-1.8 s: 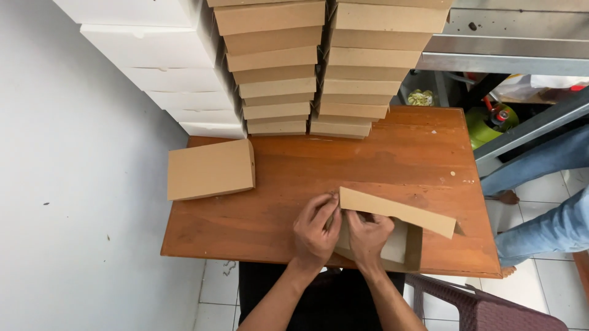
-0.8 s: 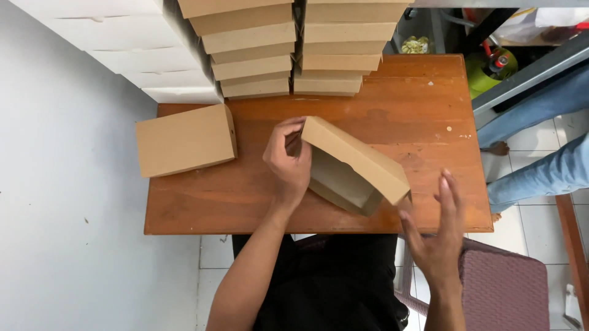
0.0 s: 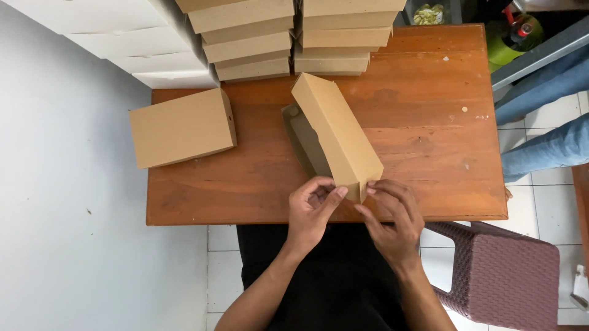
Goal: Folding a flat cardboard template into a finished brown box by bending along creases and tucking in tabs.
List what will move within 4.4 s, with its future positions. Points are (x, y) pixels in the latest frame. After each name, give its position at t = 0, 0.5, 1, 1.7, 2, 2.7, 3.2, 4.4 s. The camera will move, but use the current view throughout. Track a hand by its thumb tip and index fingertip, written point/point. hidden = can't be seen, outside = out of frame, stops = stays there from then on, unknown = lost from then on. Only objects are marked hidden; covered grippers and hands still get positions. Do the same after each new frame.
brown cardboard box: (333, 138) (327, 136) (323, 131) (322, 131) (321, 131) (321, 132) (347, 139) (352, 148)
left hand: (345, 189)/(343, 188) (348, 193)/(342, 183) (360, 184)/(348, 179) (355, 183)/(348, 179) (354, 185)/(348, 181) (346, 185)/(343, 187) (294, 170)/(288, 165) (295, 157)/(301, 133)
right hand: (352, 203)/(369, 188) (369, 196)/(371, 192) (364, 187)/(367, 185) (358, 185)/(362, 181) (353, 186)/(366, 187) (347, 185)/(364, 165) (387, 179)/(392, 162) (407, 178)/(394, 158)

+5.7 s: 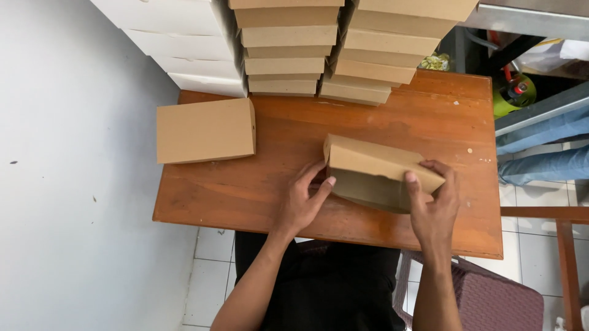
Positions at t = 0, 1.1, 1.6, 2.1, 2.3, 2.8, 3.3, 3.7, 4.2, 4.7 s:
brown cardboard box: (379, 173) (376, 175) (374, 168) (373, 163) (373, 163) (374, 163) (370, 157) (369, 156) (368, 152) (368, 150)
left hand: (331, 179)/(330, 159) (330, 193)/(314, 153) (334, 180)/(319, 163) (357, 187)/(311, 136) (355, 186)/(312, 138) (359, 187)/(316, 140) (350, 180)/(309, 141) (352, 187)/(328, 155) (379, 194)/(390, 178) (374, 191)/(387, 177)
right hand: (411, 172)/(427, 162) (403, 212)/(411, 195) (386, 212)/(403, 191) (391, 212)/(404, 197) (394, 213)/(405, 197) (405, 210)/(412, 193) (399, 205)/(407, 187) (394, 206)/(404, 186) (399, 200)/(412, 178) (398, 195)/(407, 178)

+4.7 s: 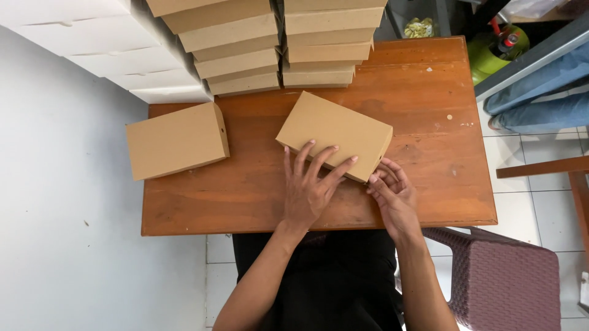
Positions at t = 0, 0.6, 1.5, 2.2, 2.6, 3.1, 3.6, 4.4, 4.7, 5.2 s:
brown cardboard box: (334, 136) (331, 132) (341, 133) (364, 157) (357, 158) (352, 162) (345, 157) (309, 153) (314, 162) (312, 170)
left hand: (345, 178)/(354, 161) (344, 167)/(350, 152) (350, 169)/(351, 147) (347, 184)/(344, 148) (331, 177)/(328, 150) (324, 175)/(323, 152) (325, 176)/(315, 149) (352, 183)/(374, 177) (359, 204)/(369, 190) (272, 193)/(264, 170)
right hand: (372, 177)/(381, 158) (367, 179)/(371, 166) (377, 167)/(386, 160) (364, 177)/(365, 159) (349, 175)/(343, 167) (345, 193)/(337, 168) (347, 176)/(334, 159) (378, 181)/(380, 161) (360, 182)/(373, 157) (357, 192)/(364, 166)

